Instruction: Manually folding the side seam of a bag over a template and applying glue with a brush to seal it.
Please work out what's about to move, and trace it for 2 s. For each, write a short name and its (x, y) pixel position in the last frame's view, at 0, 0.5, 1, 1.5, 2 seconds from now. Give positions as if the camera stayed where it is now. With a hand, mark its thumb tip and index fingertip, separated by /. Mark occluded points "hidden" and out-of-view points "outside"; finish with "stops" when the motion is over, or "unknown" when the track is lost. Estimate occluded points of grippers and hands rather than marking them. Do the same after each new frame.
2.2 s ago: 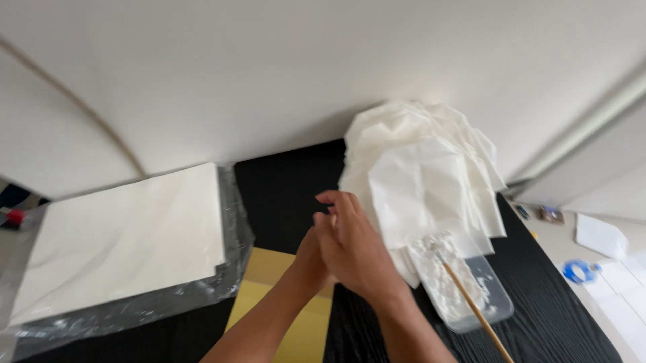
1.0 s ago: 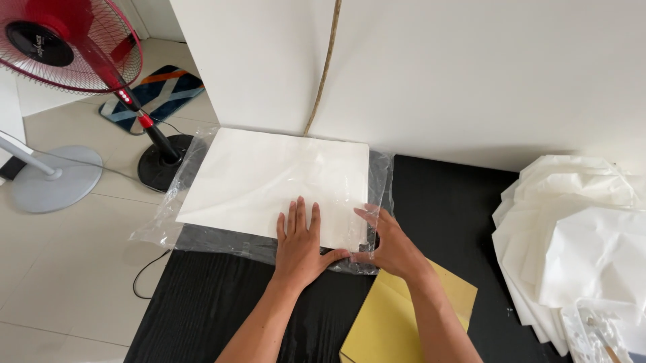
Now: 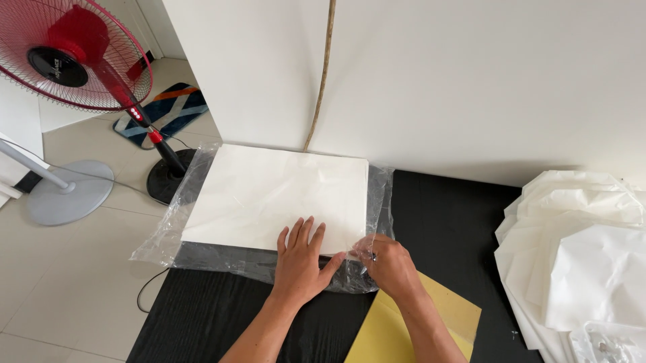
white paper sheet: (280, 199) (281, 203) (286, 207) (300, 215) (327, 229)
left hand: (342, 254)/(323, 226) (345, 258)/(324, 226) (350, 264)/(326, 231) (344, 264)/(328, 234) (346, 265)/(330, 238)
right hand: (356, 253)/(356, 251) (355, 260)/(361, 256) (374, 253)/(363, 252) (384, 257)/(384, 249) (424, 262)/(424, 255)

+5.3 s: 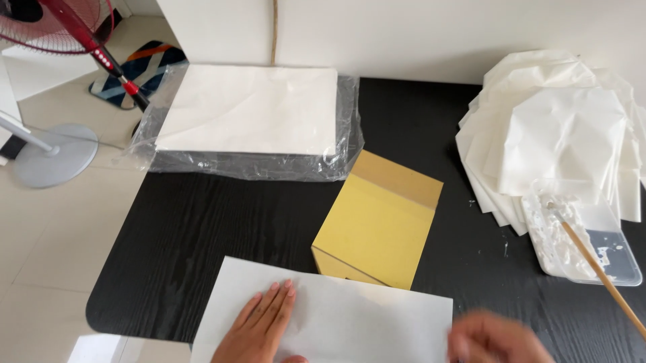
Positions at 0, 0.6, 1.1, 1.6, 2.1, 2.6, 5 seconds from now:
white paper sheet: (323, 338) (278, 344) (340, 306) (366, 305) (369, 305) (369, 305) (364, 299)
yellow cardboard template: (378, 224) (377, 226) (383, 254) (372, 263) (375, 265) (373, 267) (368, 246)
left hand: (308, 362)/(293, 293) (293, 337)/(289, 285) (309, 280)/(288, 243) (311, 280)/(301, 241) (335, 306)/(302, 243) (342, 331)/(303, 242) (254, 338)/(253, 337)

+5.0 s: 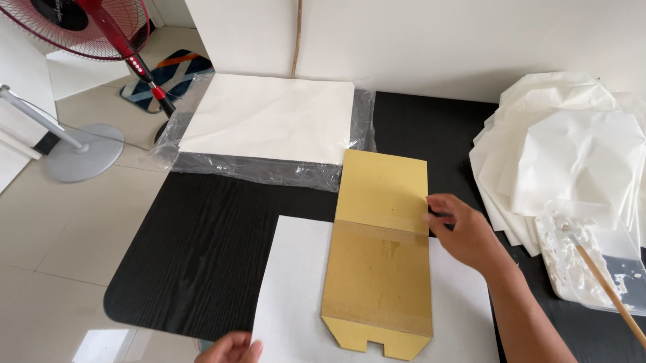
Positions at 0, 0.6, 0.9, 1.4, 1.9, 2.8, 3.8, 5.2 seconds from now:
white paper sheet: (373, 308) (376, 311) (387, 317) (383, 316) (386, 316) (391, 317) (392, 311) (398, 297)
yellow cardboard template: (381, 254) (382, 256) (385, 257) (388, 255) (388, 255) (398, 254) (400, 249) (409, 223)
left hand: (262, 336)/(261, 336) (299, 248)/(317, 253) (329, 252)/(332, 237) (366, 299)/(361, 250) (375, 322)/(375, 258) (376, 340)/(379, 268) (383, 346)/(390, 265) (403, 271)/(402, 225)
right hand: (428, 219)/(428, 202) (415, 236)/(427, 195) (415, 233)/(427, 194) (417, 234)/(429, 196) (417, 233)/(428, 197) (433, 198)/(435, 211) (436, 200)/(435, 207) (430, 223)/(443, 203)

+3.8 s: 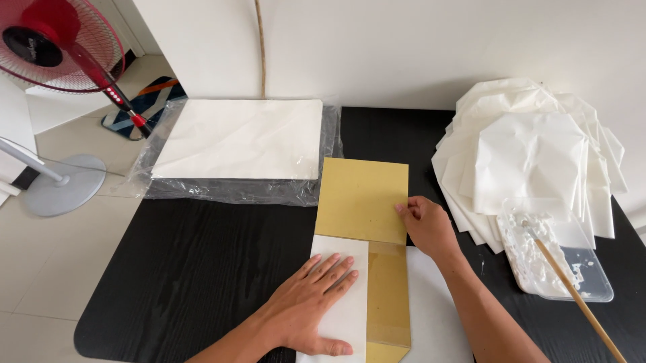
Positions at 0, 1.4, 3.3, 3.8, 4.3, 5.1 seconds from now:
white paper sheet: (361, 318) (370, 303) (380, 303) (378, 302) (376, 302) (366, 294)
yellow cardboard template: (361, 256) (360, 223) stops
left hand: (352, 353)/(358, 272) (372, 277)/(370, 233) (378, 292)/(368, 232) (378, 290)/(368, 231) (370, 275)/(369, 234) (375, 273)/(372, 229)
right hand: (398, 206)/(400, 213) (393, 228)/(406, 208) outside (450, 343)/(455, 318) (489, 284)/(446, 274) (374, 285)/(374, 252)

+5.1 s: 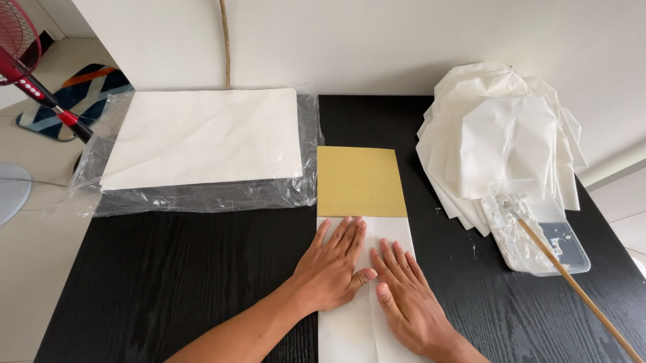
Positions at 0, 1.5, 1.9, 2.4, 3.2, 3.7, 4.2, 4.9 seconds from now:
white paper sheet: (369, 294) (370, 291) (372, 295) (365, 294) (369, 288) (390, 300) (391, 293) (398, 283)
wooden glue brush: (571, 282) (571, 282) (571, 282) (571, 282) (571, 282) (571, 282) (571, 282) (635, 312)
left hand: (377, 271)/(366, 225) (382, 283)/(374, 229) (381, 284)/(372, 229) (377, 285)/(369, 231) (376, 276)/(368, 222) (414, 221)/(396, 192) (431, 225)/(437, 208) (426, 225)/(432, 217)
right hand: (380, 286)/(372, 249) outside/(421, 355) outside/(438, 337) outside/(419, 351) outside/(399, 346) (453, 359)/(455, 358) outside outside

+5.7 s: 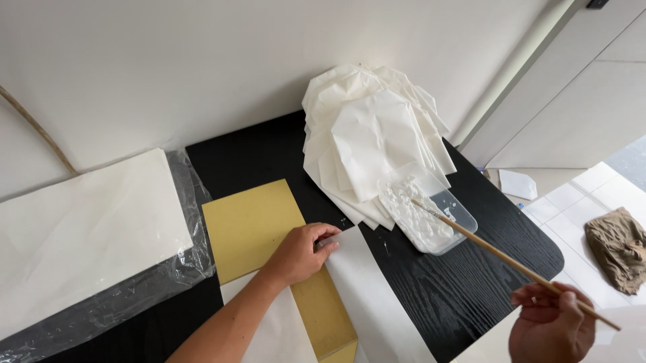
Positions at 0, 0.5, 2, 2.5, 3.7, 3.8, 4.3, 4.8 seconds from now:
white paper sheet: (328, 318) (329, 317) (328, 300) (330, 308) (329, 314) stops
wooden glue brush: (513, 262) (543, 270) (545, 231) (534, 242) (540, 255) (542, 257) (563, 261) (566, 256)
right hand: (563, 293)/(551, 284) (591, 280)/(580, 276) (595, 232)/(581, 238) (606, 250)/(591, 249) (633, 264)/(608, 263) (638, 267)/(614, 265) outside/(636, 270) outside/(636, 288)

